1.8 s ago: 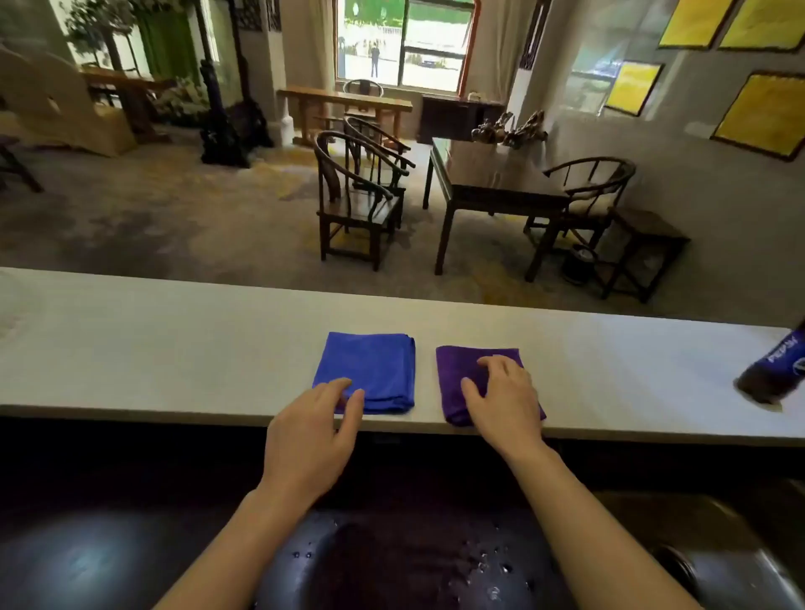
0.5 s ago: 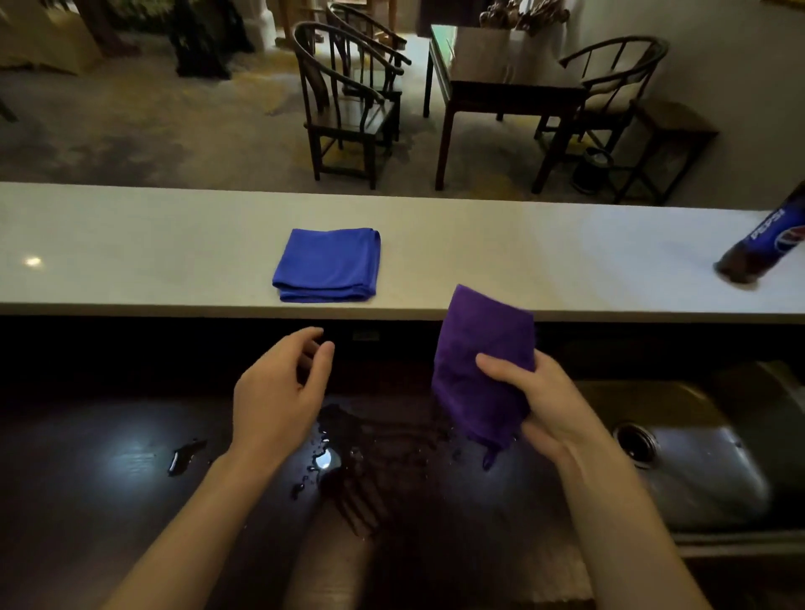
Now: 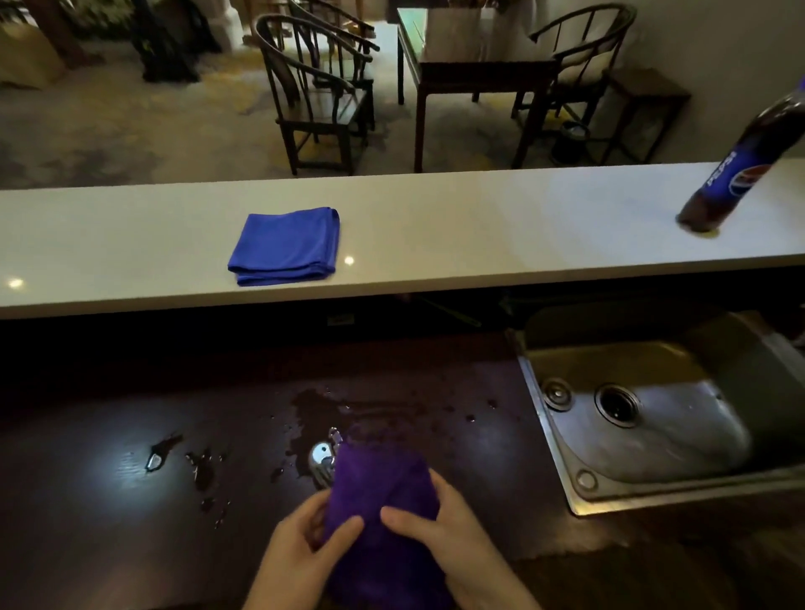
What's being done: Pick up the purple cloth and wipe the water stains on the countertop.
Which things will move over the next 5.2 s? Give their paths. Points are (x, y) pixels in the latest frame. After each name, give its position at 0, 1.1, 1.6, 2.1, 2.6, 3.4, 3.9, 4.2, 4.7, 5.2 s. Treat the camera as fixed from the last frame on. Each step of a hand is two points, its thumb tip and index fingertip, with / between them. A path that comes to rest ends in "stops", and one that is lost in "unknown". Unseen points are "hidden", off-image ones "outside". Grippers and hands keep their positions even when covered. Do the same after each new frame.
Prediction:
purple cloth: (382, 518) (498, 424) (457, 408) (326, 411) (185, 449) (519, 448) (444, 453) (287, 476) (158, 462) (381, 376)
left hand: (358, 538)/(356, 504) (425, 439)/(423, 420) (185, 508)/(185, 485) (50, 548)/(56, 523) (6, 548)/(10, 519) (245, 476)/(249, 447) (158, 491)/(158, 462) (52, 516)/(50, 494) outside (129, 487)/(126, 455)
right hand: (376, 524)/(389, 477) (472, 411)/(492, 388) (411, 399)/(428, 375) (275, 413)/(278, 384) (110, 492)/(126, 457) (502, 494)/(503, 461) (406, 466)/(422, 440) (240, 522)/(254, 477) (128, 501)/(116, 477) (361, 395)/(364, 369)

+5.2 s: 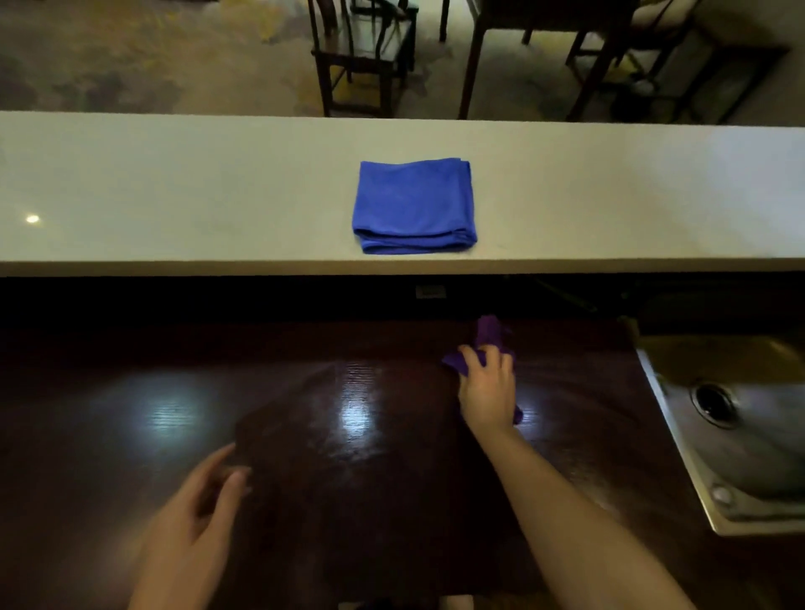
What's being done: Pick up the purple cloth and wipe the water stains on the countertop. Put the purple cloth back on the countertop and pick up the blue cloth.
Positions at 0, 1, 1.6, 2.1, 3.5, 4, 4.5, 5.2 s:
purple cloth: (485, 362) (460, 460) (247, 474) (352, 421) (505, 429) (570, 277) (574, 163) (551, 191)
left hand: (244, 486)/(246, 454) (252, 460)/(252, 427) (92, 534)/(85, 503) (255, 415)/(275, 378) (480, 408)/(492, 432) (521, 234)/(536, 242) (529, 134)/(546, 114) (543, 228)/(542, 208)
right hand: (464, 382)/(466, 353) (421, 509)/(427, 465) (216, 526)/(199, 485) (360, 356)/(332, 356) (590, 336)/(546, 337) (767, 202)/(710, 227) (663, 123)/(658, 93) (614, 246)/(612, 226)

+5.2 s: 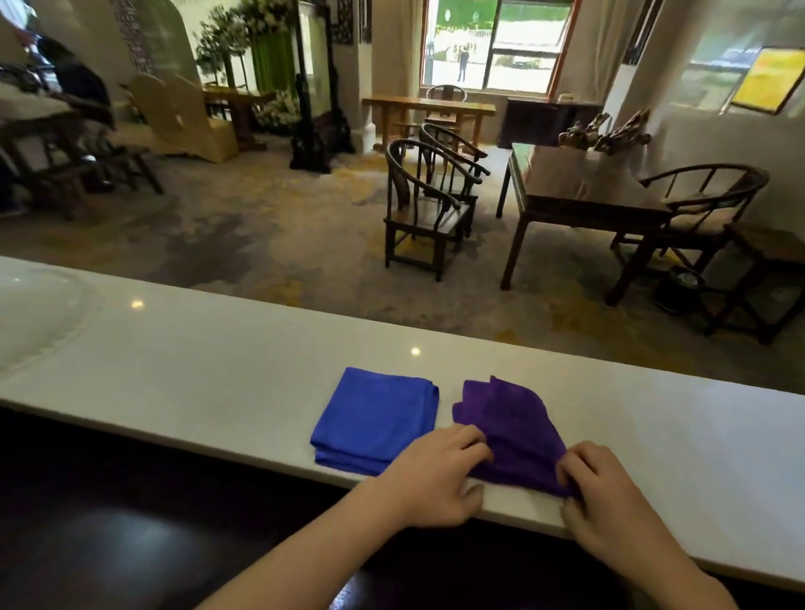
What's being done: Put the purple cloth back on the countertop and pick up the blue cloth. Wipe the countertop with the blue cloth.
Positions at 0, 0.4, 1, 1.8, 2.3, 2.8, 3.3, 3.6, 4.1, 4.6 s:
blue cloth: (376, 419) (376, 419) (383, 427) outside outside outside outside outside outside outside
left hand: (485, 482)/(491, 456) (352, 382)/(335, 362) (356, 393)/(344, 401) outside outside outside outside outside outside outside
right hand: (567, 512)/(559, 495) (439, 421)/(444, 391) (418, 384)/(427, 375) outside outside outside outside outside outside outside

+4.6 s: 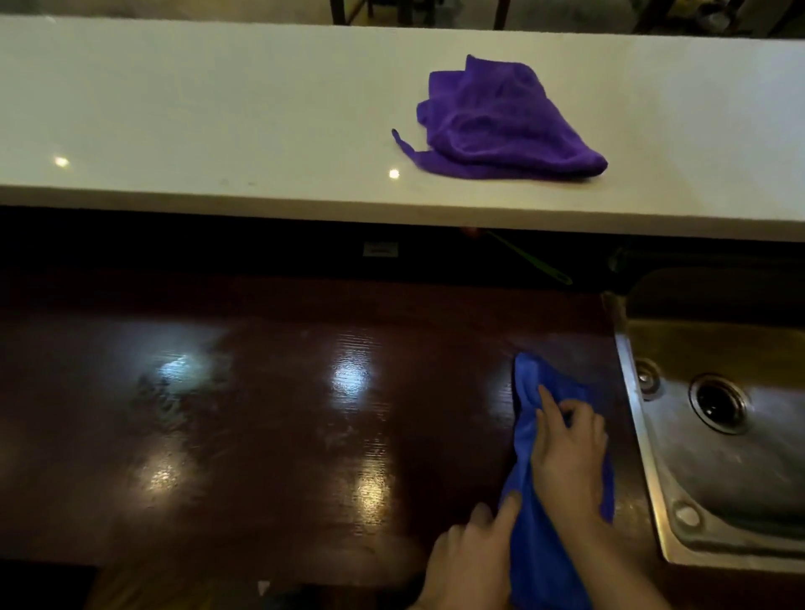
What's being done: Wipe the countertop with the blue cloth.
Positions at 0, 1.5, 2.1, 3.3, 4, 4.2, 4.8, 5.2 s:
blue cloth: (553, 484) (229, 466) (548, 517) (132, 548) (119, 430) (173, 396) (386, 374) (517, 401)
left hand: (508, 537)/(523, 482) (200, 532)/(197, 498) (481, 563)/(491, 525) outside/(70, 608) (68, 482)/(76, 443) (117, 446)/(128, 408) (336, 399)/(349, 365) (463, 418)/(480, 390)
right hand: (546, 428)/(551, 393) (214, 417)/(215, 376) (556, 458)/(574, 428) (117, 501)/(145, 462) (109, 373)/(107, 338) (168, 331)/(171, 303) (390, 311)/(399, 291) (533, 338)/(545, 316)

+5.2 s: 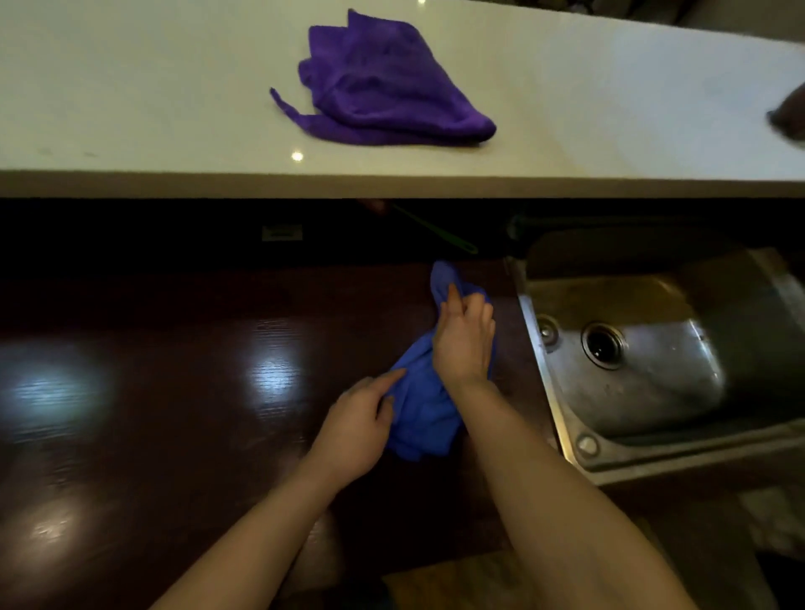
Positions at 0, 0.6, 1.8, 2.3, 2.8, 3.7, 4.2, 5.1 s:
blue cloth: (436, 371) (477, 441) outside outside (283, 375) (384, 356) (60, 373) (230, 373)
left hand: (387, 397)/(401, 366) (421, 473)/(421, 441) outside unknown
right hand: (446, 308)/(455, 286) (486, 386)/(496, 359) outside outside (290, 312)/(296, 284) (373, 295)/(382, 283) outside (212, 313)/(211, 285)

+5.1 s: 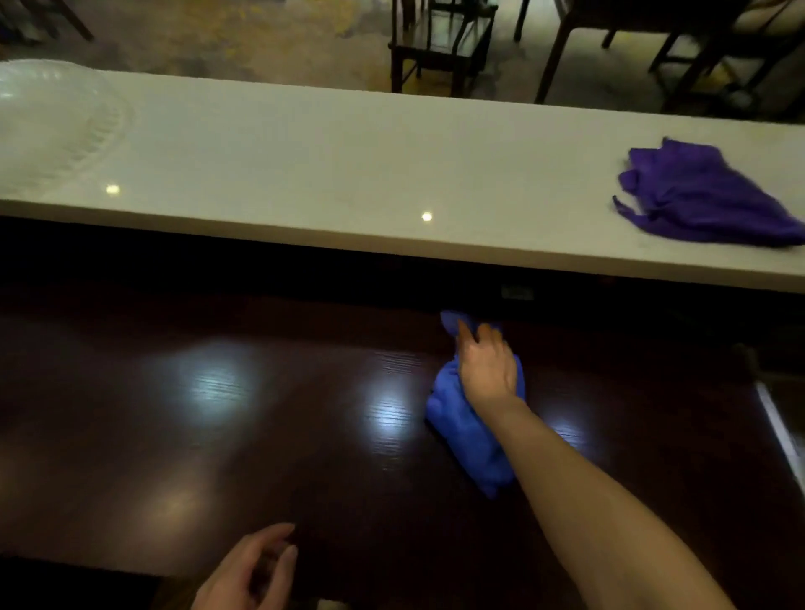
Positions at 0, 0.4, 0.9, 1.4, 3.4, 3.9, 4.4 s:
blue cloth: (475, 405) (648, 449) (727, 551) (600, 587) (358, 426) (539, 411) (684, 442)
left hand: (302, 567)/(303, 539) (393, 546)/(406, 519) (364, 526)/(369, 508) (279, 537)/(285, 521) (228, 521)/(228, 498) unknown
right hand: (468, 352)/(467, 328) (651, 391)/(658, 373) (727, 510)/(754, 488) (620, 555)/(630, 523) (372, 357)/(383, 330) (581, 359)/(588, 338) (728, 399)/(738, 387)

